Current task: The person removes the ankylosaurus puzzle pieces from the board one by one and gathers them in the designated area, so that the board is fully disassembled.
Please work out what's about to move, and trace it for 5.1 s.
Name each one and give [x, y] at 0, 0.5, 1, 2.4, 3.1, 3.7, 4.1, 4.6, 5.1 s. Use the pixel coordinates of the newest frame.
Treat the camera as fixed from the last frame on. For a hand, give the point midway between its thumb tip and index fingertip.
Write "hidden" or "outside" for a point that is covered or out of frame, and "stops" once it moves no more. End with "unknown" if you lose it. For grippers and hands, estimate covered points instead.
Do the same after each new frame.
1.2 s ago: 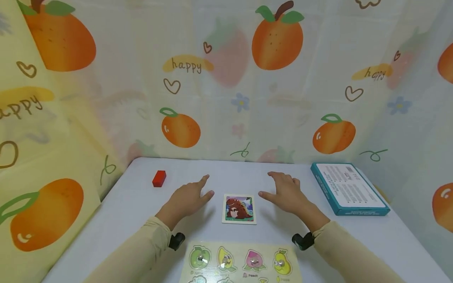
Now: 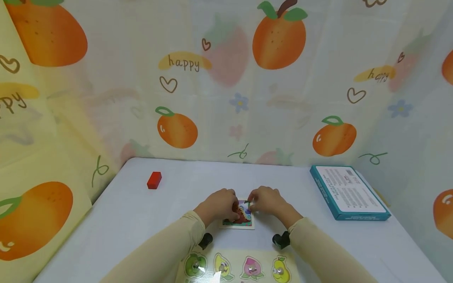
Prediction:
white and green corner puzzle piece: [248, 204] [247, 204] [247, 202] [267, 204] hidden hidden hidden hidden hidden
right hand: [244, 205] [244, 206] [242, 204] [260, 204] [244, 212] stops

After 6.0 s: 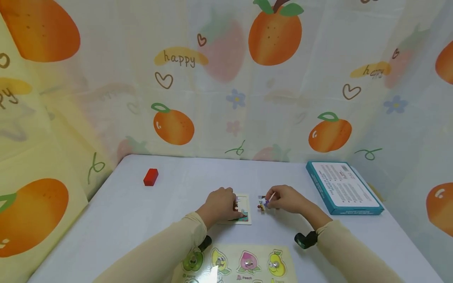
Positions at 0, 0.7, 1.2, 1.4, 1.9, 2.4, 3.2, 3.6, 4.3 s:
teal and brown corner puzzle piece: [244, 218] [244, 218] [244, 218] [244, 218] [244, 218] [244, 214] [246, 215] [251, 213] [283, 202]
right hand: [262, 203] [263, 210] [251, 210] [244, 215] [242, 218] [242, 216] [242, 217] [249, 214] [279, 204]

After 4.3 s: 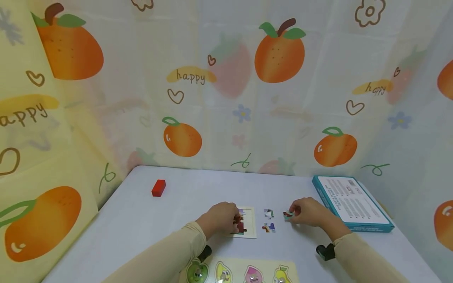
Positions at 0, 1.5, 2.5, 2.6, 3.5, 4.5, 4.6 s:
pink and purple edge puzzle piece: [241, 213] [240, 213] [277, 218] [284, 224] hidden hidden hidden
dark red cross-shaped puzzle piece: [240, 221] [240, 221] [240, 221] [240, 221] [240, 221] [244, 216] [253, 215]
right hand: [284, 218] [241, 214] [277, 220] [285, 223] [245, 221] [243, 215] [252, 215]

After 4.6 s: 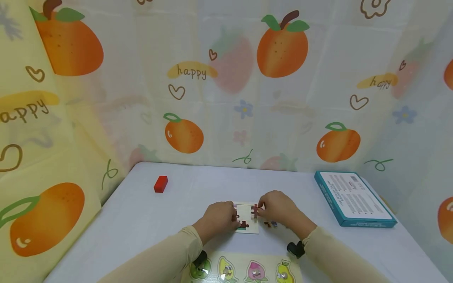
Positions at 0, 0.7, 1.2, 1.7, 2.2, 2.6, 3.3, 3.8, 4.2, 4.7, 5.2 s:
dark red cross-shaped puzzle piece: [256, 211] [307, 212] [302, 207] stops
brown and green edge puzzle piece: [243, 226] [243, 226] [243, 226] [243, 226] [242, 225] [242, 224] [278, 220] [309, 223] stops
right hand: [254, 210] [305, 212] [298, 206] [248, 223] [243, 227] [243, 224] [278, 219] [309, 224] [284, 216] [233, 207] [232, 206]

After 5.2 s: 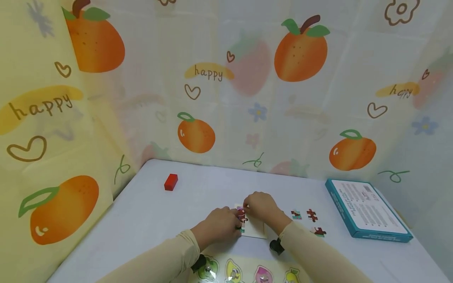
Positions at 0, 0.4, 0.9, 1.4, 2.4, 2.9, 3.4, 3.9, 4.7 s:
pink and red corner puzzle piece: [241, 211] [241, 211] [258, 214] [282, 244] stops
blue, white and brown puzzle piece: [243, 220] [243, 220] [243, 220] [243, 220] [240, 219] [241, 219] [284, 230] [302, 247] hidden
right hand: [241, 209] [243, 210] [257, 213] [279, 240] [241, 220] [242, 218] [283, 230] [302, 246] [240, 225]

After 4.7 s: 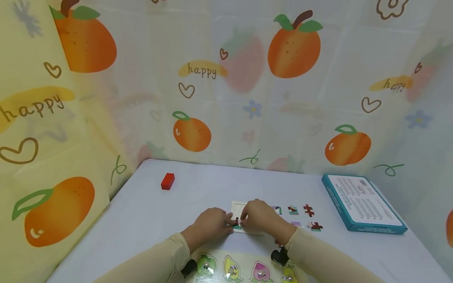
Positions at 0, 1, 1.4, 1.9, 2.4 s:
green and red corner puzzle piece: [238, 225] [275, 227] [321, 244] stops
right hand: [237, 222] [273, 225] [317, 244] stops

